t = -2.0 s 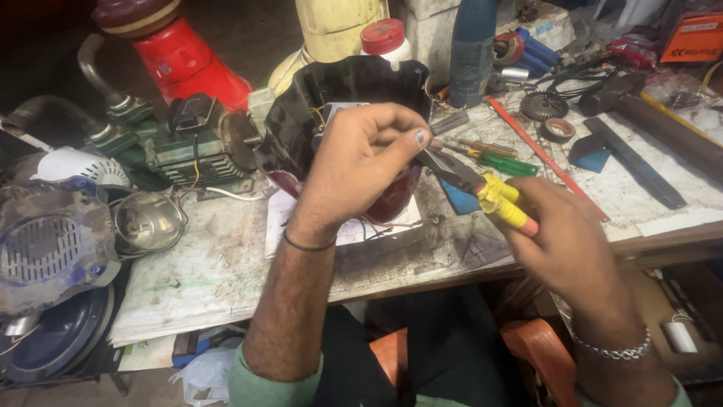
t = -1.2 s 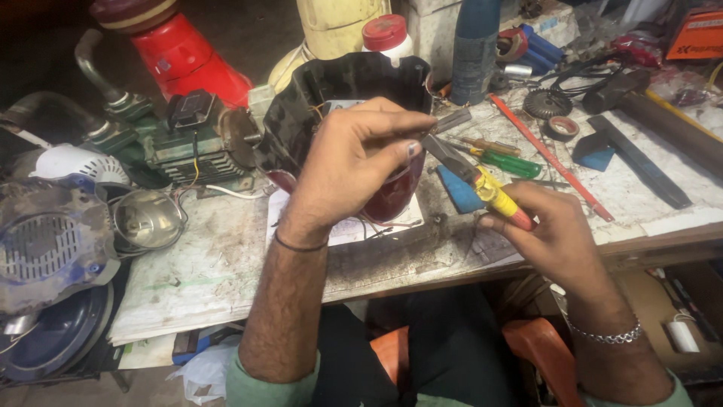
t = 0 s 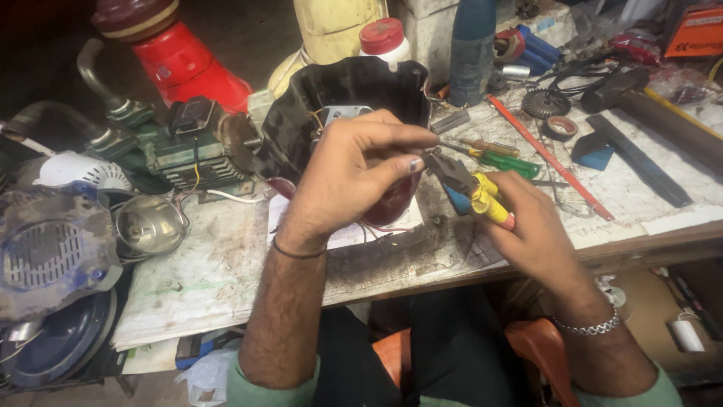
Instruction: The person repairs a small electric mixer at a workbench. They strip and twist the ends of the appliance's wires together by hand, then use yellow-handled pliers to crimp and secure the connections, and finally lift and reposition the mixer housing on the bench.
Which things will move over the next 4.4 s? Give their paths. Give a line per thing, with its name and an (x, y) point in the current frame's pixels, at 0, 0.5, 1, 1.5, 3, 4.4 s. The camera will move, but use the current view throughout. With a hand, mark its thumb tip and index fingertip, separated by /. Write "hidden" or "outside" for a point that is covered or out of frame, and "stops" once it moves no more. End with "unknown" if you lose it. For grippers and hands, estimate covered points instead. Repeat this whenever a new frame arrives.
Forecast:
yellow and red handled pliers: (479, 193) (470, 199) (477, 191) (519, 109) (488, 201) (480, 198)
left hand: (415, 164)/(434, 140) (417, 160)/(430, 134) (415, 152)/(424, 117) (419, 156)/(435, 117) (415, 135)/(422, 130) (419, 154)/(430, 128)
right hand: (483, 215)/(480, 181) (466, 218)/(462, 207) (475, 226)/(474, 212) (455, 168)/(478, 149) (491, 248)/(494, 232) (474, 237)/(485, 218)

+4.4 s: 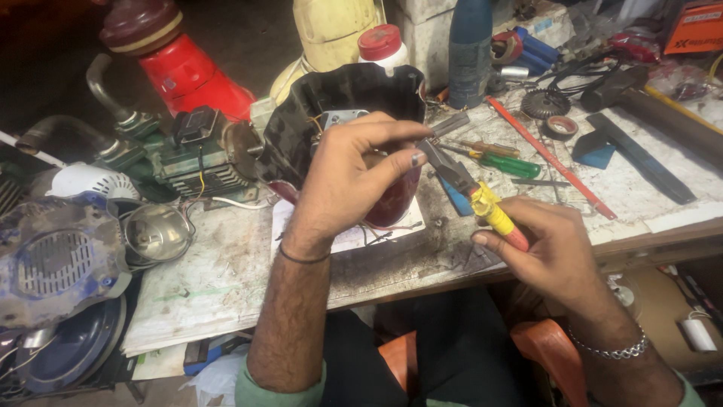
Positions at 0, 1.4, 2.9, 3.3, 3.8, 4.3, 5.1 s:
yellow and red handled pliers: (481, 199) (485, 196) (570, 171) (584, 170) stops
maroon mixer housing with motor: (342, 141) (342, 141) (342, 141) (342, 141) (342, 141) (342, 141) (362, 144)
thin red wire: hidden hidden (428, 136) (431, 163) (444, 169) (418, 149) (418, 149)
left hand: (419, 157)/(429, 132) (425, 156)/(430, 147) (406, 153)/(422, 86) (424, 175)/(446, 102) (437, 183)/(450, 126) (379, 155)/(354, 90) (363, 224)/(296, 162)
right hand: (477, 238)/(488, 219) (493, 215)/(508, 186) (537, 175)/(559, 146) (449, 167)/(446, 143) (454, 180)/(462, 164) (442, 194)/(451, 136) (434, 237)/(447, 156)

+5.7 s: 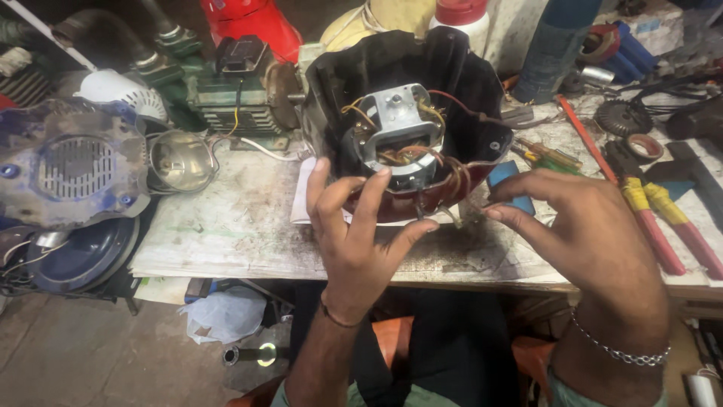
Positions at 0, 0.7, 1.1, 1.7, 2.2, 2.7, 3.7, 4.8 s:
maroon mixer housing with motor: (404, 127) (440, 167) (461, 180) (446, 175) (454, 175) (450, 175) (443, 176) (468, 180)
thin red wire: (497, 121) (544, 205) (503, 257) (476, 259) (500, 301) (492, 284) (541, 267) (492, 268)
left hand: (433, 225)/(384, 174) (468, 290)/(435, 257) (453, 276)/(442, 281) (426, 257)/(420, 249) (435, 252)/(430, 239) (441, 250)/(417, 236) (447, 265)/(427, 245) (421, 263)/(394, 231)
right hand: (490, 215)/(500, 193) (590, 269)/(599, 243) (566, 302)/(525, 289) (510, 278)/(500, 249) (559, 342)/(545, 325) (538, 320)/(519, 305) (588, 274)/(574, 261) (517, 304)/(511, 289)

